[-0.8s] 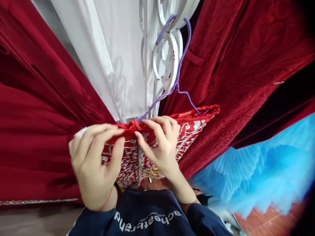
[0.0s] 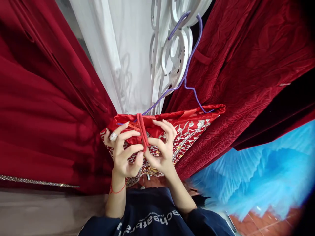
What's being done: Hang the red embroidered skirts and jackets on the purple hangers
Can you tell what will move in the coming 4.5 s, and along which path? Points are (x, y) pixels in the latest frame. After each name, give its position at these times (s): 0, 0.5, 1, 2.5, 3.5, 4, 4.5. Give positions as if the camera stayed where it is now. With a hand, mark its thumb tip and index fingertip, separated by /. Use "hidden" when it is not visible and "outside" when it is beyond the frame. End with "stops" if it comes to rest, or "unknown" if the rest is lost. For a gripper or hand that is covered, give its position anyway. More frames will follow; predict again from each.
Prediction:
red embroidered skirt: (165, 139) (159, 145) (157, 157) (164, 186) (157, 177) (155, 175) (157, 189)
left hand: (141, 149)/(143, 149) (140, 169)/(146, 174) (165, 194)/(164, 180) (160, 173)/(163, 179) (149, 163)/(144, 171) (148, 166)/(147, 173) (145, 172)/(141, 182)
right hand: (144, 144)/(143, 142) (156, 168)/(152, 168) (169, 197)/(150, 186) (172, 190)/(161, 200) (173, 199)/(175, 204) outside (142, 158)/(143, 143)

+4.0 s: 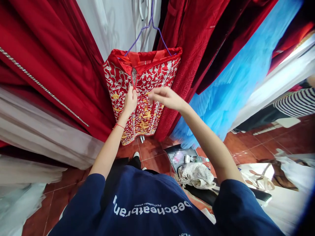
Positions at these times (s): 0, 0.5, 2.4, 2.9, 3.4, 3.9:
left hand: (137, 88)/(136, 92) (135, 83)/(133, 96) (129, 76)/(131, 83) (130, 71)/(129, 84) (125, 73)/(130, 86) (105, 74)/(110, 81)
right hand: (147, 96)/(150, 103) (132, 71)/(132, 66) (133, 83)/(137, 92) (144, 78)/(142, 75) (146, 76)/(151, 66) (151, 87)/(152, 87)

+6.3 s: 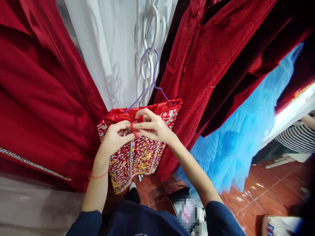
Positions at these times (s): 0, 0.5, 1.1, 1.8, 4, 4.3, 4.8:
red embroidered skirt: (139, 146) (135, 136) (140, 134) (142, 135) (149, 135) stops
left hand: (141, 134)/(138, 132) (120, 122)/(121, 122) (111, 122)/(112, 119) (107, 115)/(107, 116) unknown
right hand: (137, 131)/(131, 128) (141, 119)/(138, 115) (156, 118)/(151, 115) (180, 106)/(182, 105) unknown

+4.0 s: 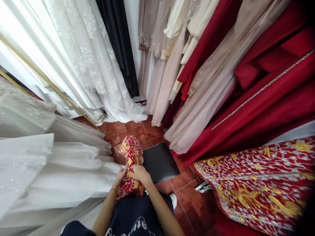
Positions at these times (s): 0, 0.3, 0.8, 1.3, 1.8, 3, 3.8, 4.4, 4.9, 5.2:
red and gold embroidered jacket: (131, 165) (128, 165) (140, 164) (178, 166) (296, 202) (276, 133) (294, 123) outside outside outside
left hand: (132, 164)/(131, 169) (127, 164)/(127, 165) (140, 158)/(141, 153) (154, 138)/(159, 130) (267, 165)/(283, 160) (248, 114)/(244, 115) outside outside outside outside
right hand: (132, 171)/(133, 169) (124, 160)/(131, 167) (153, 160)/(155, 167) (208, 175)/(221, 189) outside outside outside outside unknown

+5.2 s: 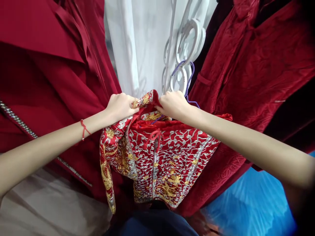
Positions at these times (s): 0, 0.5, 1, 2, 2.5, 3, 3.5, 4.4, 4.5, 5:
red and gold embroidered jacket: (123, 134) (120, 135) (125, 129) (128, 118) (159, 115) (180, 118) (185, 115) (175, 113) (171, 112) (161, 117)
left hand: (138, 108)/(135, 105) (137, 103)/(132, 103) (165, 100)/(149, 101) (151, 94)/(135, 98) (164, 121)/(144, 115) (123, 105)/(124, 109) (161, 114)/(153, 116) (141, 98)/(140, 98) (139, 95)/(136, 96) (122, 111)/(115, 110)
right hand: (154, 106)/(159, 106) (180, 100)/(177, 102) (182, 120)/(183, 125) (180, 108)/(180, 112) (198, 93)/(195, 95) (204, 103)/(210, 104) (189, 91)/(192, 93) (200, 90)/(204, 93) (202, 87)/(204, 91) (202, 100)/(208, 102)

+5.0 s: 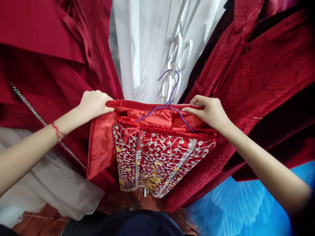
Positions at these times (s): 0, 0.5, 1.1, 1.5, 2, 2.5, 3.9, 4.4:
red and gold embroidered jacket: (148, 117) (148, 115) (150, 131) (152, 131) (153, 129) (151, 130) (151, 133) (154, 133)
left hand: (115, 107)/(110, 105) (110, 112)/(112, 108) (140, 126)/(135, 123) (143, 118)/(143, 119) (142, 125)/(138, 119) (127, 130)/(123, 120) (140, 125)/(126, 122) (144, 124)/(131, 122)
right hand: (184, 106)/(191, 108) (201, 101)/(199, 99) (203, 101)/(208, 105) (211, 100)/(216, 103) (210, 101)/(215, 105) (210, 103)/(216, 106) (224, 123)/(230, 127) (233, 128)/(236, 136)

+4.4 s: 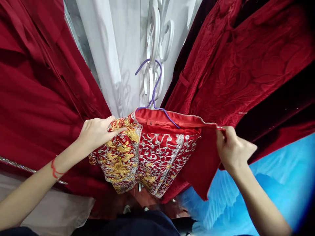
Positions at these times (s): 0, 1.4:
red and gold embroidered jacket: (138, 138) (141, 145)
left hand: (126, 128)/(111, 126) (132, 164)/(124, 163)
right hand: (219, 125)/(221, 132) (157, 168)/(161, 168)

